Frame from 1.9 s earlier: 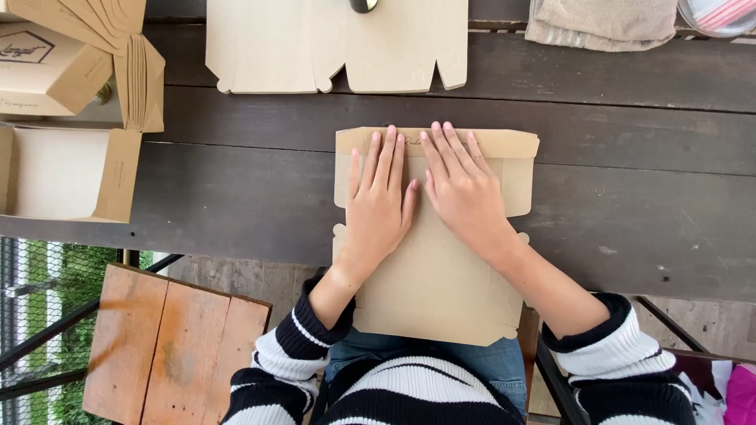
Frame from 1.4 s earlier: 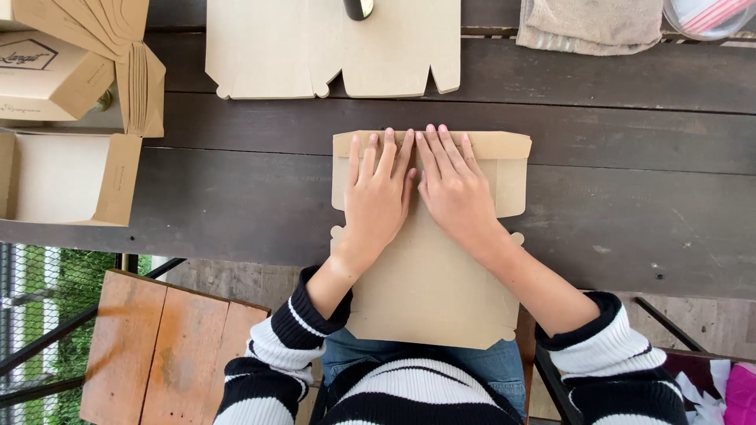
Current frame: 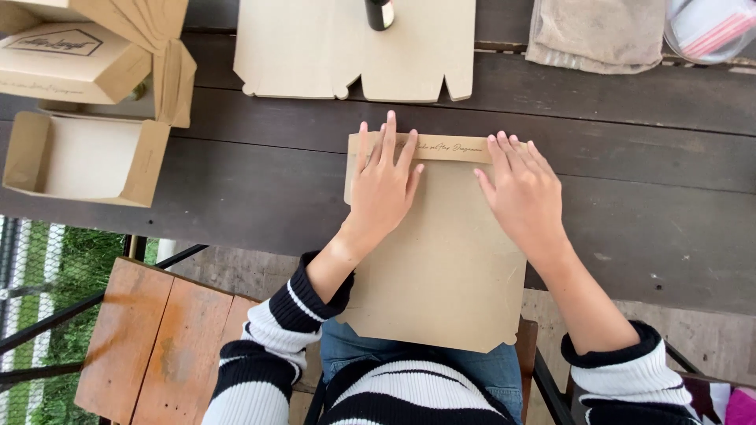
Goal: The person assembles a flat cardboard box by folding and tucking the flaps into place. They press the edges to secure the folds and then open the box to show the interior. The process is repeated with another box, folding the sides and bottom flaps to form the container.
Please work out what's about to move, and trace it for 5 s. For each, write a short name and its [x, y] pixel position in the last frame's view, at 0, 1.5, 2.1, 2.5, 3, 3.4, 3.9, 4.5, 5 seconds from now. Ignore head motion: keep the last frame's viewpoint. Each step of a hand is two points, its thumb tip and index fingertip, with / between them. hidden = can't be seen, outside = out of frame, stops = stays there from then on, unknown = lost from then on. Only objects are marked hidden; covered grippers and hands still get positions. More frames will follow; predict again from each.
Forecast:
brown cardboard box blank with printed lid: [435, 238] [432, 190] [434, 194] [423, 202] [421, 198] [421, 200] [419, 210] [427, 228] [430, 230]
left hand: [423, 163]/[417, 132] [384, 80]/[383, 82] [372, 102]/[391, 96] [371, 110]/[383, 109] [374, 73]/[384, 74] [384, 101]/[386, 93] [392, 107]/[390, 109] [399, 128]/[403, 127] [402, 133]/[407, 134]
right hand: [477, 169]/[490, 140] [509, 100]/[512, 85] [515, 117]/[503, 104] [501, 132]/[489, 113] [494, 138]/[490, 132] [499, 118]/[486, 129] [493, 139]/[486, 146] [478, 143]/[481, 158] [455, 139]/[468, 153]

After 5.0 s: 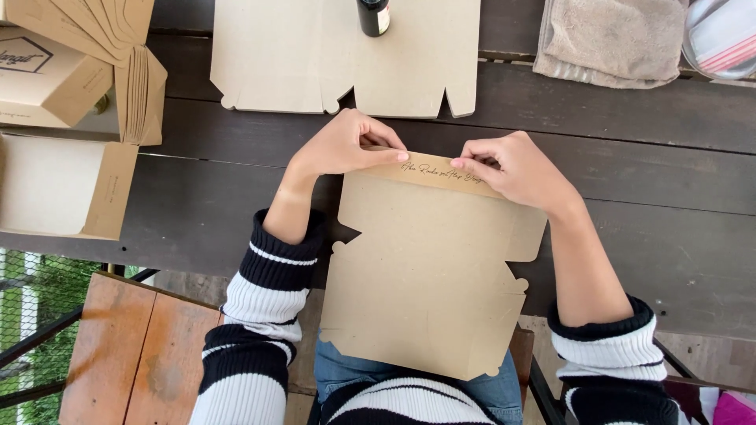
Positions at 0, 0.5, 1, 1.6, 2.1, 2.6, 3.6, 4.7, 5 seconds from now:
brown cardboard box blank with printed lid: [430, 257] [429, 259] [436, 265] [439, 256] [432, 252] [432, 257] [419, 290] [420, 286] [418, 267]
left hand: [402, 158]/[407, 159] [409, 163]/[412, 164] [410, 165]/[408, 166] [409, 154]/[410, 151] [406, 161]/[405, 157] [406, 160]/[406, 158] [576, 256]/[569, 217] [465, 187]/[486, 187] [388, 99]/[392, 100]
right hand: [458, 162]/[472, 178] [436, 154]/[454, 170] [422, 146]/[432, 152] [310, 301]/[315, 294] [211, 419]/[195, 421] [320, 366]/[307, 352] [504, 2]/[491, 4] [474, 51]/[472, 45] [432, 178]/[435, 147]

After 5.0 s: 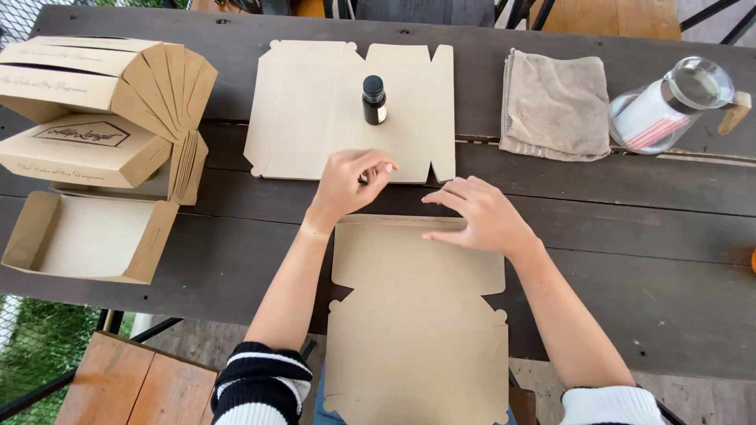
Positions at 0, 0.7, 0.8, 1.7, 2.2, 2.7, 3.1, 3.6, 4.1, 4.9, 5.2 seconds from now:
brown cardboard box blank with printed lid: [418, 312] [419, 297] [417, 299] [428, 306] [429, 308] [432, 309] [432, 310] [433, 306] [431, 300] [426, 296] [425, 293]
left hand: [391, 166]/[393, 167] [401, 210]/[396, 201] [400, 211]/[395, 202] [406, 210]/[409, 218] [409, 213]/[412, 222] [411, 213]/[415, 222] [413, 215]/[418, 222] [412, 215]/[410, 220] [411, 208]/[408, 216] [405, 206]/[404, 214] [402, 204]/[401, 211]
right hand: [427, 229]/[428, 204] [435, 203]/[433, 205] [434, 206]/[437, 209] [428, 210]/[440, 217] [429, 215]/[430, 221] [433, 217]/[437, 224] [438, 220]/[440, 227] [449, 220]/[451, 227] [458, 215]/[459, 223] [469, 215]/[462, 222] [481, 213]/[469, 215]

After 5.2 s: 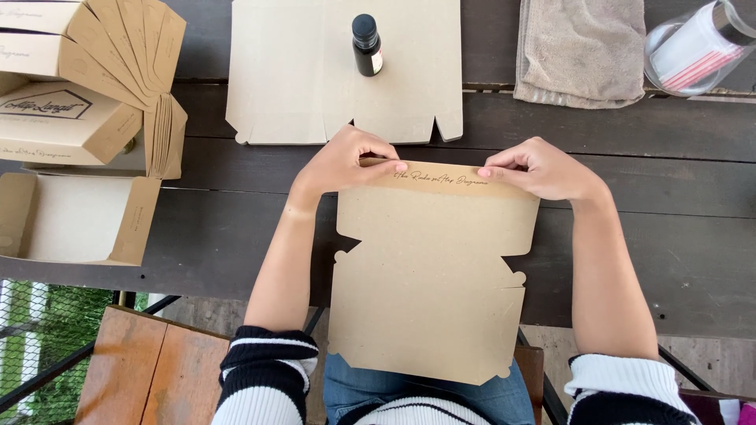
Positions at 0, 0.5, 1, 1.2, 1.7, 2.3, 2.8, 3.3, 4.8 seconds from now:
brown cardboard box blank with printed lid: [430, 262] [428, 256] [422, 260] [430, 254] [422, 268] [417, 277] [418, 278] [426, 267] [432, 282]
left hand: [400, 169]/[399, 178] [395, 163]/[392, 173] [391, 166]/[392, 174] [386, 150]/[388, 147] [393, 165]/[395, 159] [401, 173]/[405, 166] [402, 175]/[405, 168] [407, 166]/[411, 161] [427, 179]/[430, 176]
right hand: [489, 173]/[476, 176] [500, 163]/[485, 169] [497, 168]/[483, 182] [512, 160]/[499, 172] [492, 188]/[475, 192] [474, 198]/[467, 212] [459, 201]/[468, 222] [468, 183]/[465, 204] [444, 168]/[451, 188]

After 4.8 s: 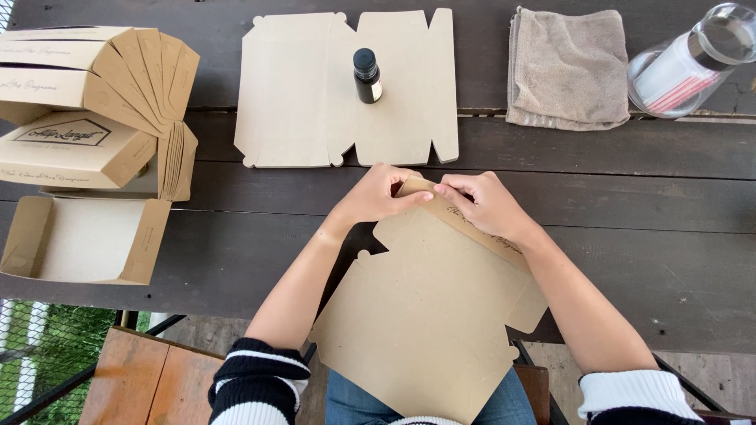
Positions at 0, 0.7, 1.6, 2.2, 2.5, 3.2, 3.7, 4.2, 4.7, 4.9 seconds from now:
brown cardboard box blank with printed lid: [432, 299] [433, 300] [420, 237] [430, 225] [439, 227] [431, 236] [433, 215] [430, 173] stops
left hand: [425, 199]/[428, 195] [432, 196]/[433, 194] [360, 136]/[359, 146] [365, 127]/[369, 122] [384, 164]/[380, 154] [377, 139]/[375, 146] [359, 123]/[358, 132] [378, 142]/[367, 132] [385, 177]/[379, 148] [384, 173]/[376, 143]
right hand: [441, 187]/[448, 206] [440, 185]/[454, 202] [513, 151]/[524, 174] [505, 129]/[508, 118] [527, 119]/[531, 118] [506, 131]/[505, 134] [491, 141]/[491, 142] [483, 152]/[488, 148] [479, 165]/[486, 153] [479, 170]/[484, 156]

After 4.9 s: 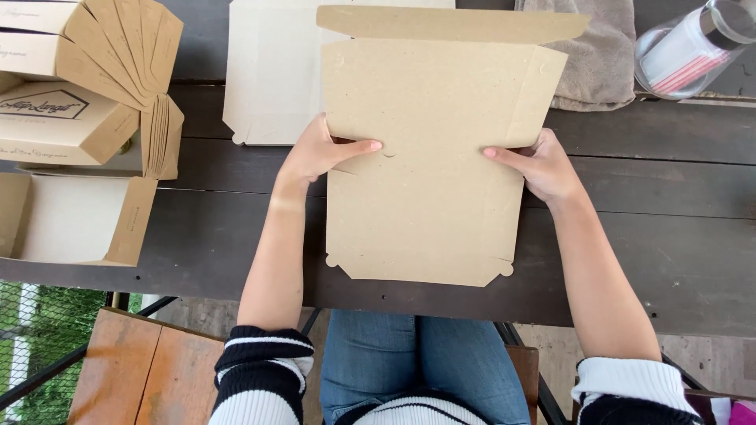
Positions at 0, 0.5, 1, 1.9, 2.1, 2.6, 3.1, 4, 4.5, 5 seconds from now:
brown cardboard box blank with printed lid: [430, 155] [430, 169] [423, 188] [417, 210] [417, 218] [414, 241] [416, 241] [416, 237] [413, 249] [411, 242]
left hand: [381, 152]/[373, 120] [383, 155]/[375, 116] [410, 218]/[398, 183] [433, 237]/[418, 197] [433, 238]/[418, 204] [437, 241]/[419, 217] [431, 240]/[416, 214] [431, 241]/[401, 219] [421, 239]/[397, 214] [414, 236]/[399, 211]
right hand: [480, 151]/[485, 136] [483, 154]/[488, 125] [472, 173]/[474, 156] [490, 154]/[481, 140] [484, 210]/[480, 182] [474, 258]/[466, 246] [485, 264]/[471, 243] [483, 226]/[463, 219] [468, 268]/[447, 264] [548, 262]/[465, 224]

